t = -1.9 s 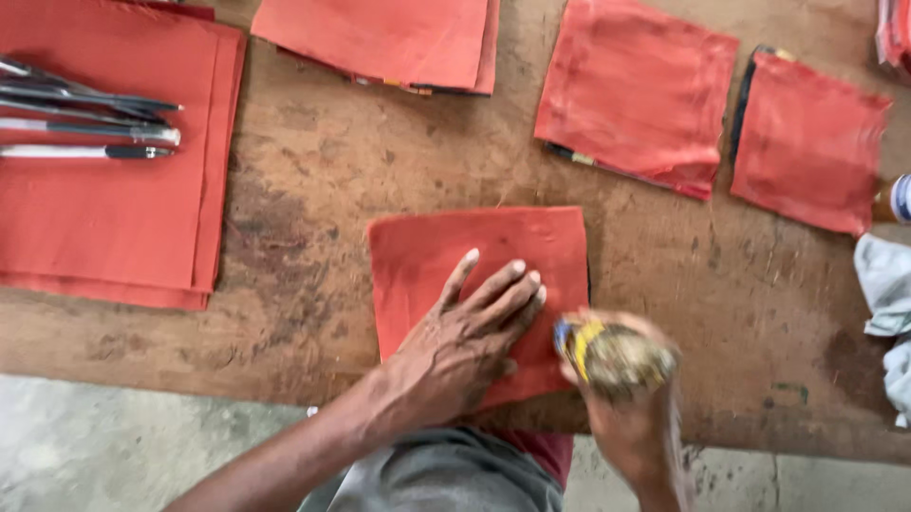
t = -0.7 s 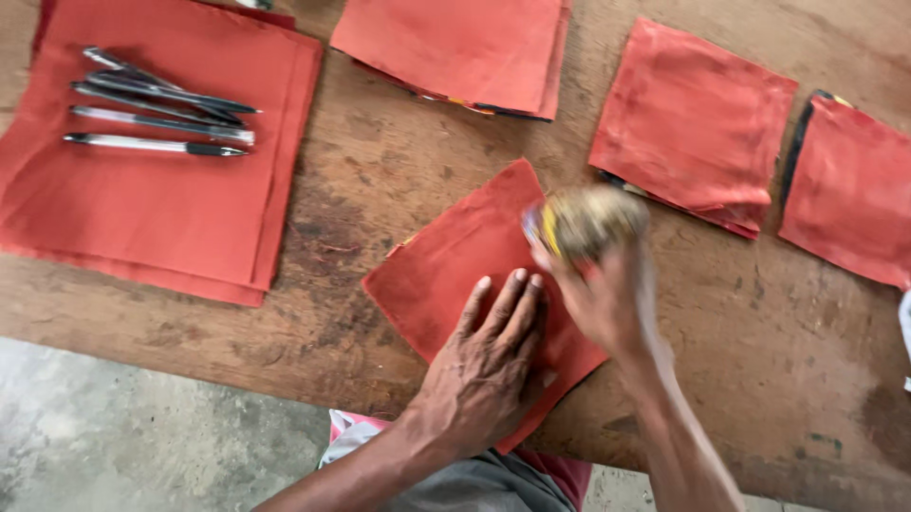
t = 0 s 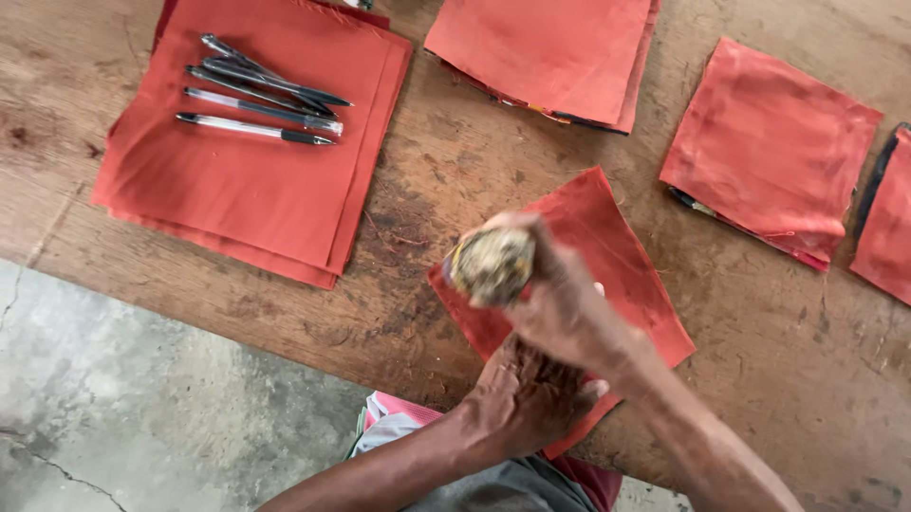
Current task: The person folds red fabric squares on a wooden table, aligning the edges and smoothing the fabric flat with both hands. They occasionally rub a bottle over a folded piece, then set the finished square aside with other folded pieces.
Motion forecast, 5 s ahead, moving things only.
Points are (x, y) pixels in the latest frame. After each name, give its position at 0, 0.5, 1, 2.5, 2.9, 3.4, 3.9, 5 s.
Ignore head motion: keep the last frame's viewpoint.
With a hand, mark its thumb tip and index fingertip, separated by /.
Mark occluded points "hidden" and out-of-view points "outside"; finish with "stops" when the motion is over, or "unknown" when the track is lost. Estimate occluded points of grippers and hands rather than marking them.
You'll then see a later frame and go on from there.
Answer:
bottle with yellow label and crusty top: (488, 266) (811, 310) (845, 366) outside stops
red fabric square with backing: (569, 306) (570, 345) (639, 145) (587, 19) stops
plain red fabric square: (770, 149) (770, 149) (770, 149) (639, 255) (798, 286) (847, 449) (772, 329) (642, 302)
multicolored patchwork panel: (733, 226) (733, 226) (733, 226) (596, 305) (599, 282) (661, 350) (691, 256) (691, 256)
left hand: (594, 382)/(606, 334) (588, 314)/(607, 233) (585, 61)/(561, 32) (555, 340)/(576, 324) (567, 381)/(575, 326) (628, 416)/(648, 381) (727, 307)/(713, 266) (563, 346)/(581, 299)
right hand: (486, 277)/(495, 233) (733, 314)/(850, 276) (770, 343)/(871, 341) (640, 339)/(640, 312) outside/(813, 330) outside/(874, 391) (886, 365)/(881, 322) (690, 410)/(696, 390)

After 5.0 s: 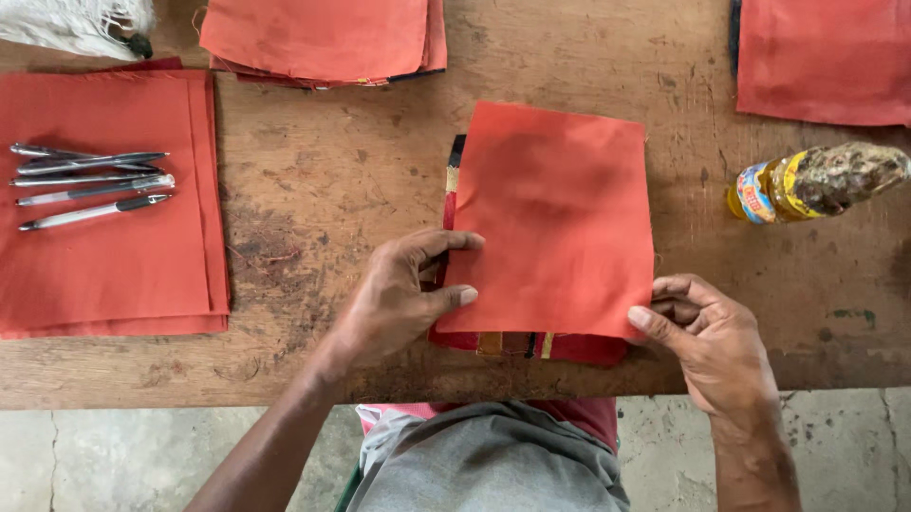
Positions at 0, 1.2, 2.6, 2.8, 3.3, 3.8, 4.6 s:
left hand: (474, 293)/(478, 241) (463, 303)/(464, 207) (462, 309)/(461, 213) (462, 310)/(461, 212) (464, 311)/(460, 215) (462, 319)/(460, 220) (460, 321)/(458, 218)
right hand: (638, 305)/(641, 284) (630, 307)/(653, 269) (629, 308)/(656, 267) stops

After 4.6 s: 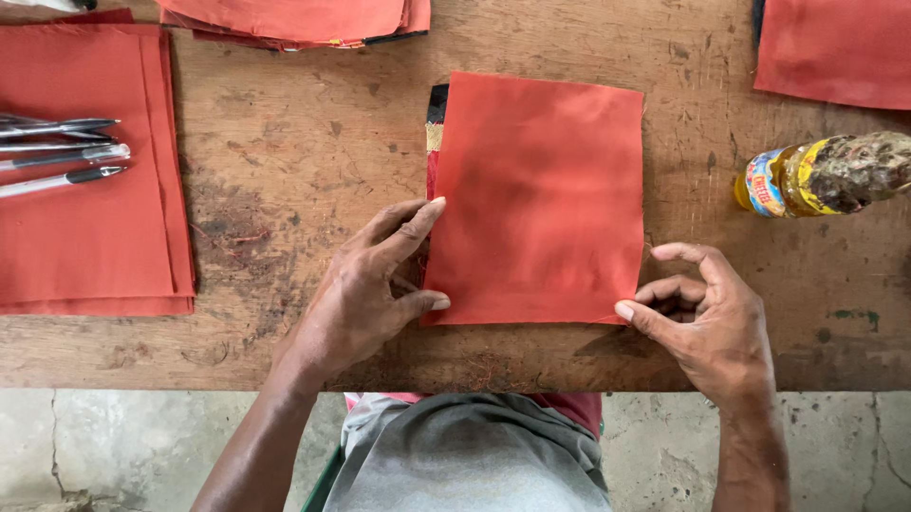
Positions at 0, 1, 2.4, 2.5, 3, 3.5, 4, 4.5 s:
plain red fabric square: (537, 201) (546, 189) (550, 230) (565, 238) (536, 211) (535, 198) (550, 206) (539, 202)
left hand: (442, 305)/(442, 197) (450, 293)/(452, 189) (515, 320)/(490, 245) (485, 256)/(417, 136) (486, 179)/(457, 78) (471, 167)/(451, 82) (503, 108)/(469, 64) (471, 89)/(451, 4)
right hand: (627, 307)/(659, 256) (631, 293)/(665, 242) (570, 125)/(548, 115) (613, 114)/(598, 112) (607, 129)/(608, 77) (604, 110)/(597, 75) (592, 97)/(598, 70) (602, 93)/(611, 66)

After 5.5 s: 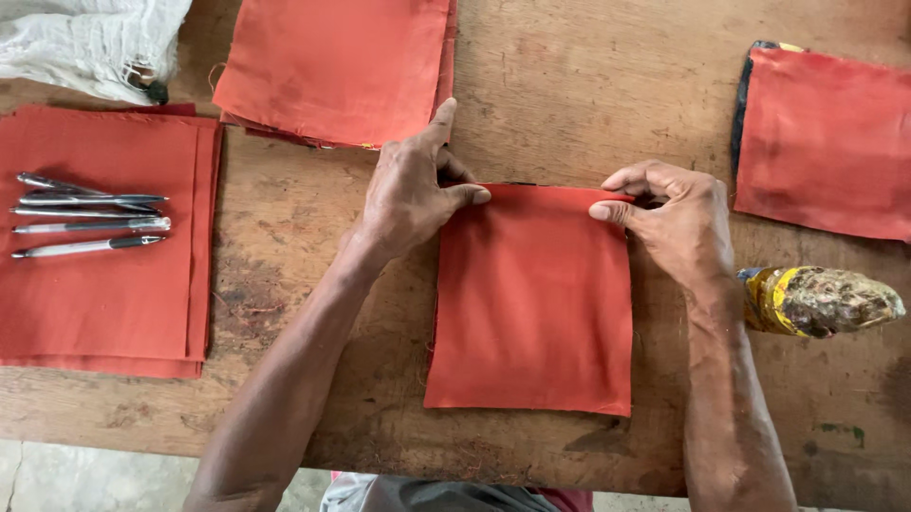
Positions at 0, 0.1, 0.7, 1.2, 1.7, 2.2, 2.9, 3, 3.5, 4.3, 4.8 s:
left hand: (486, 197)/(448, 91) (487, 198)/(447, 93) (482, 193)/(449, 93) (485, 195)/(453, 94) (488, 198)/(454, 97) (488, 195)/(458, 99) (493, 189)/(484, 157) (489, 194)/(481, 177) (498, 200)/(487, 175) (501, 203)/(490, 180) (498, 196)/(490, 186)
right hand: (594, 207)/(610, 187) (594, 210)/(610, 188) (595, 208)/(613, 185) (591, 210)/(614, 186) (590, 207)/(612, 185) (592, 205)/(611, 187) (589, 202)/(605, 184) (588, 202)/(599, 187) (575, 211)/(599, 191) (563, 210)/(577, 196) (566, 207)/(579, 200)

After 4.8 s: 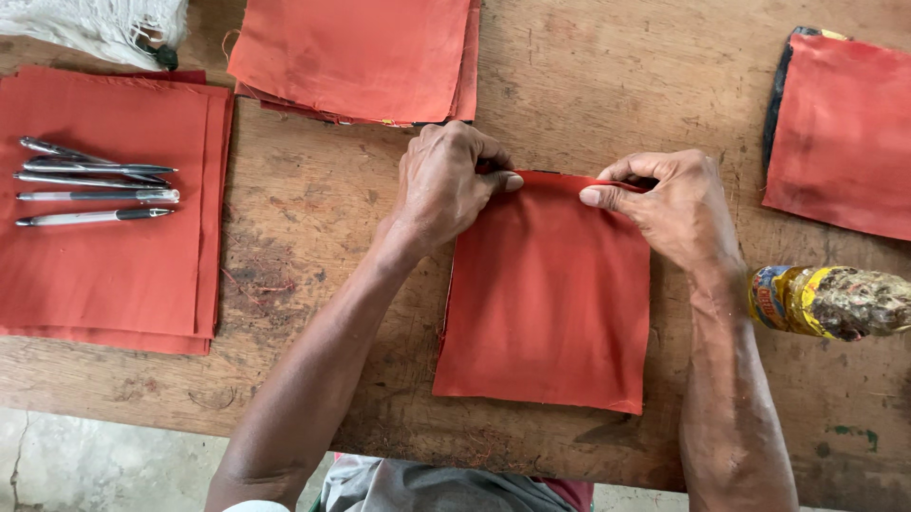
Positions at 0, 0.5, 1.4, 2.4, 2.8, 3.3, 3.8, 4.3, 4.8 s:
plain red fabric square: (547, 290) (546, 293) (547, 284) (537, 278) (539, 282) (545, 286) (541, 285) (551, 287) (515, 275)
left hand: (517, 180)/(508, 169) (516, 180)/(507, 171) (513, 173)/(510, 151) (594, 287)/(579, 209) (597, 291)/(588, 206) (622, 270)/(609, 201) (610, 276)/(611, 195) (623, 267)/(642, 186) (624, 320)/(666, 249)
right hand: (586, 194)/(600, 187) (585, 194)/(599, 186) (584, 189)/(601, 176) (635, 176)/(662, 159) (632, 194)/(667, 160) (638, 201)/(663, 157) (641, 186)/(663, 158) (699, 135)/(679, 150) (688, 126)/(672, 136)

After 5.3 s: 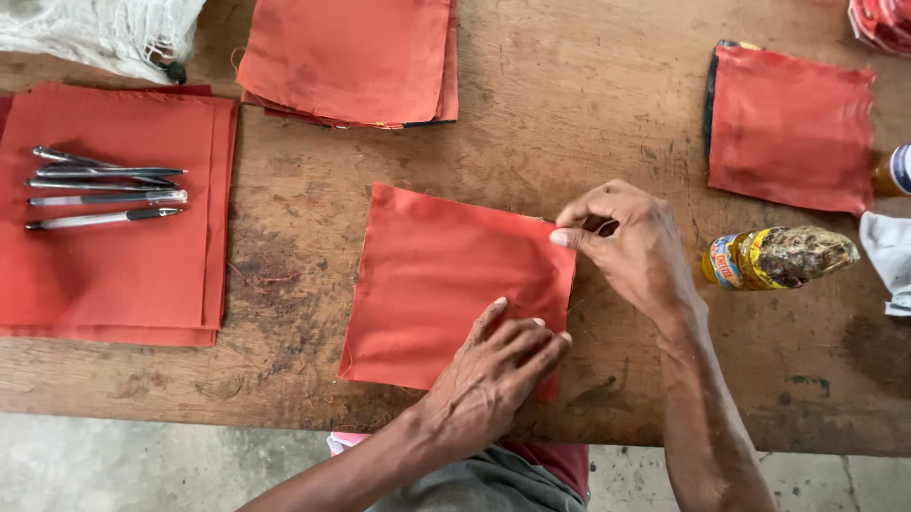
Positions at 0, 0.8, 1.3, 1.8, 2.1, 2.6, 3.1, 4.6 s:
plain red fabric square: (458, 290) (463, 290) (462, 291) (458, 298) (456, 303) (452, 299) (456, 288) (496, 346)
left hand: (525, 384)/(563, 334) (544, 351)/(532, 288) (545, 349)/(533, 276) (550, 327)/(536, 265) (548, 327)/(531, 265) (551, 301)/(546, 229) (570, 299)/(564, 242) (474, 449)/(501, 354)
right hand: (555, 237)/(564, 217) (564, 230)/(584, 208) (561, 230)/(582, 203) (563, 231)/(584, 210) (560, 234)/(581, 215) (599, 188)/(591, 196) (601, 175)/(593, 184) (477, 243)/(474, 200)

